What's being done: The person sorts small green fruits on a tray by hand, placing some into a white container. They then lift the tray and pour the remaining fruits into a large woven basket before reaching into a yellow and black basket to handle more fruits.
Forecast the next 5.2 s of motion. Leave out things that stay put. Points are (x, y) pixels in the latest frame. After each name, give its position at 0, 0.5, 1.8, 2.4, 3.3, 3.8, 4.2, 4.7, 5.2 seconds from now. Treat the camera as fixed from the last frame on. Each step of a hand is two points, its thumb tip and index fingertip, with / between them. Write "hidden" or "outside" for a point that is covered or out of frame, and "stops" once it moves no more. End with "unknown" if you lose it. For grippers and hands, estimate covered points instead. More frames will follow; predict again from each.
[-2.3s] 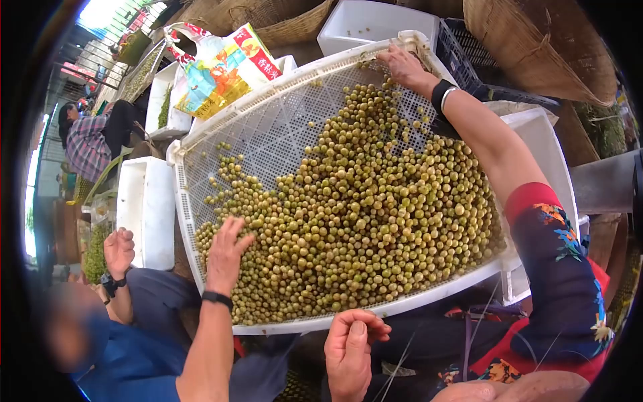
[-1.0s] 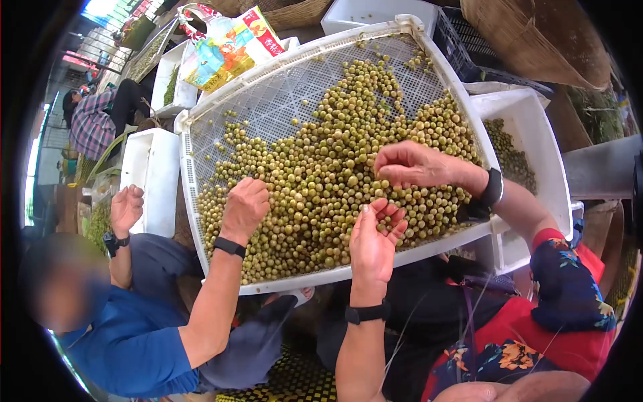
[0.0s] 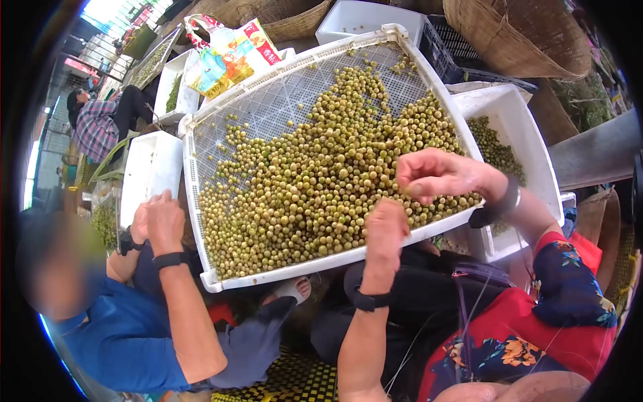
handful of small green fruits: (396, 220) (408, 228) (392, 218) (395, 231) (331, 224) (343, 221) (345, 222) (347, 224) (351, 223)
left hand: (404, 205)/(413, 222) (394, 204)/(413, 211) (382, 200)/(398, 204) (387, 207)/(401, 213) (311, 209)/(329, 206) (327, 205)/(344, 202) unknown
right hand: (413, 193)/(413, 195) (391, 158)/(382, 156) (333, 100)/(333, 87) (417, 176)/(407, 172) (410, 160)/(403, 159) (388, 123)/(380, 126) (392, 153)/(390, 152) (390, 147)/(391, 147) (432, 228)/(429, 225)

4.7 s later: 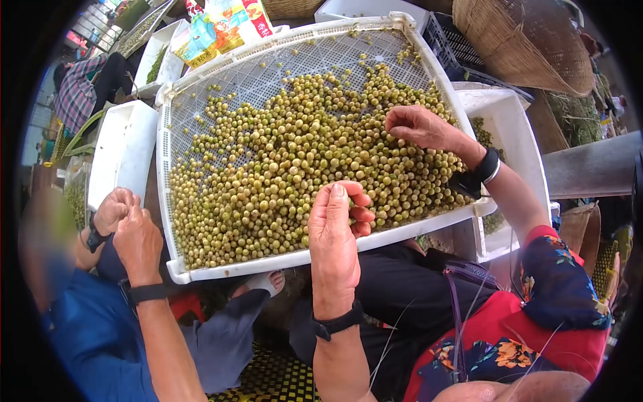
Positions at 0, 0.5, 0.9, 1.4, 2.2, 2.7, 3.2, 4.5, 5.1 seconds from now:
handful of small green fruits: (351, 211) (354, 210) (350, 210) (349, 214) (352, 206) (353, 209) (355, 212) (392, 206) (406, 204)
left hand: (336, 186)/(357, 189) (340, 188)/(358, 190) (336, 186)/(354, 188) (337, 187)/(353, 189) (335, 182)/(351, 181) (378, 184)/(396, 191) (334, 183)/(353, 186) (384, 179)/(397, 185) (389, 174)/(407, 178)
right hand: (394, 131)/(394, 132) (434, 223)/(431, 220) (386, 132)/(377, 133) (394, 173)/(396, 167) (421, 191)/(422, 187) (407, 209)/(408, 200) (365, 151)/(363, 127) (416, 104)/(418, 103) (417, 188)/(416, 180)

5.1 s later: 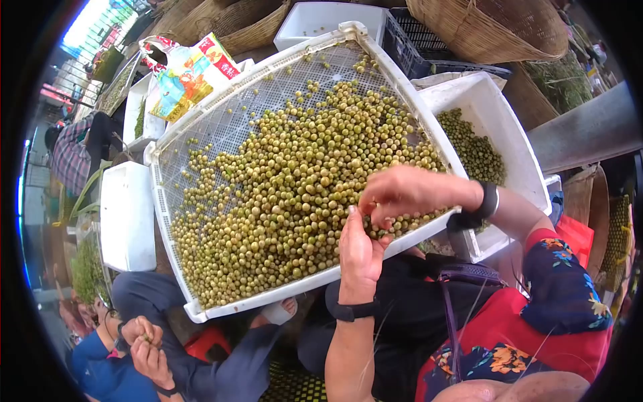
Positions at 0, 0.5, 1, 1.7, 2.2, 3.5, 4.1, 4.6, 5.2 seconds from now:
handful of small green fruits: (374, 230) (375, 225) (378, 230) (362, 230) (349, 235) hidden hidden (418, 346) hidden
left hand: (352, 205)/(371, 204) (353, 205)/(377, 205) (361, 208)/(382, 209) (347, 209)/(367, 210) (330, 215)/(349, 212) (291, 323)/(311, 312) (406, 322)/(393, 318) outside/(395, 385) (405, 342)/(410, 326)
right hand: (376, 217)/(375, 208) (397, 165)/(376, 151) (370, 102)/(369, 99) (360, 90)/(368, 95) (375, 114)/(372, 112) (327, 223)/(314, 227) (383, 315)/(359, 308) (408, 325)/(388, 350) (508, 209)/(499, 214)

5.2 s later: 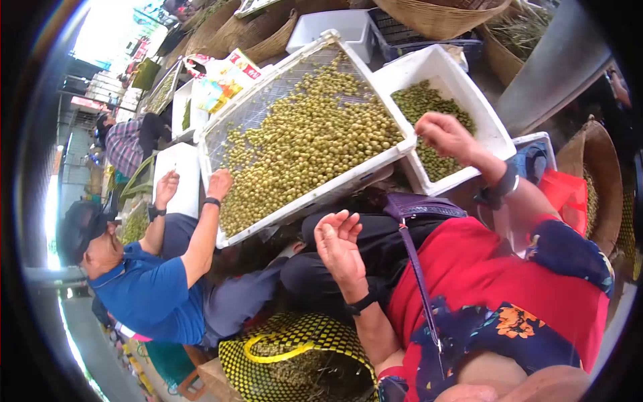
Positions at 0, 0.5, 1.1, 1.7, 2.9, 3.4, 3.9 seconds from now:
left hand: (324, 225)/(332, 216) (267, 210)/(275, 204) (264, 169)/(273, 166) (283, 161)/(291, 160) (282, 153)/(284, 155) (277, 158)/(279, 157) (275, 158)/(282, 159)
right hand: (419, 127)/(416, 135) (362, 168)/(359, 166) (324, 160)/(325, 155) (319, 147)/(322, 145) (288, 161)/(287, 155) (304, 171)/(313, 169) (309, 161)/(294, 153)

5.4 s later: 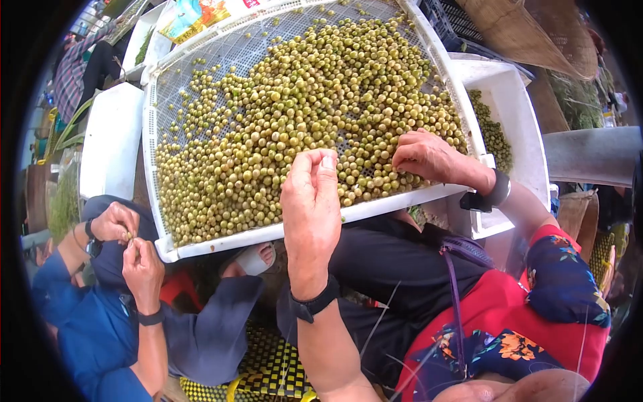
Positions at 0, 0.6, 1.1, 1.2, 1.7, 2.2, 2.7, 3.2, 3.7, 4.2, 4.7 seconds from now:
left hand: (327, 158)/(333, 160) (324, 159)/(330, 161) (310, 167)/(317, 167) (307, 167)/(315, 167) (305, 170)/(313, 171) (305, 172)/(311, 170) (303, 170)/(310, 167) (309, 165)/(318, 163) (314, 165)/(323, 163) (329, 166)/(330, 160) (388, 161)/(386, 164)
right hand: (403, 169)/(402, 166) (378, 194)/(368, 191) (346, 182)/(344, 176) (348, 176)/(347, 170) (337, 161)/(343, 156) (350, 146)/(358, 142) (360, 141)/(359, 135) (317, 151)/(303, 145) (393, 153)/(402, 145) (418, 153)/(420, 157) (395, 152)/(392, 157)

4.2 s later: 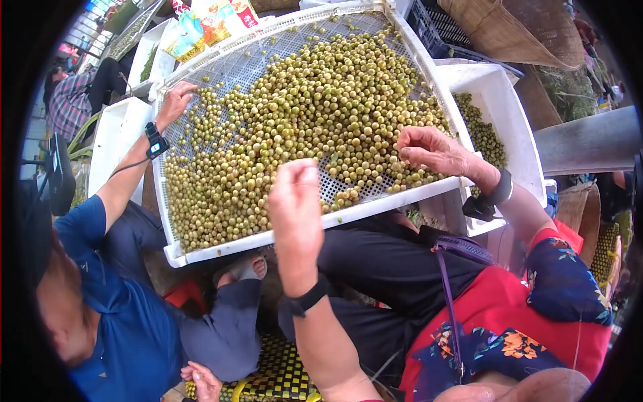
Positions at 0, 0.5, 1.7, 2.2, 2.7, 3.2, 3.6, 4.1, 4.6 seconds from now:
left hand: (319, 168)/(321, 164) (371, 161)/(371, 164) (316, 267)/(308, 256) (328, 250)/(318, 236) (331, 244)/(320, 231) (343, 238)/(330, 222) (347, 229)/(336, 216) (362, 217)/(352, 206) (362, 207)/(353, 200)
right hand: (403, 154)/(405, 158) (378, 153)/(376, 158) (273, 195)/(255, 190) (315, 79)/(313, 77) (315, 79)/(318, 76) (337, 87)/(331, 80) (312, 93)/(312, 91) (321, 84)/(328, 84) (316, 93)/(314, 91)

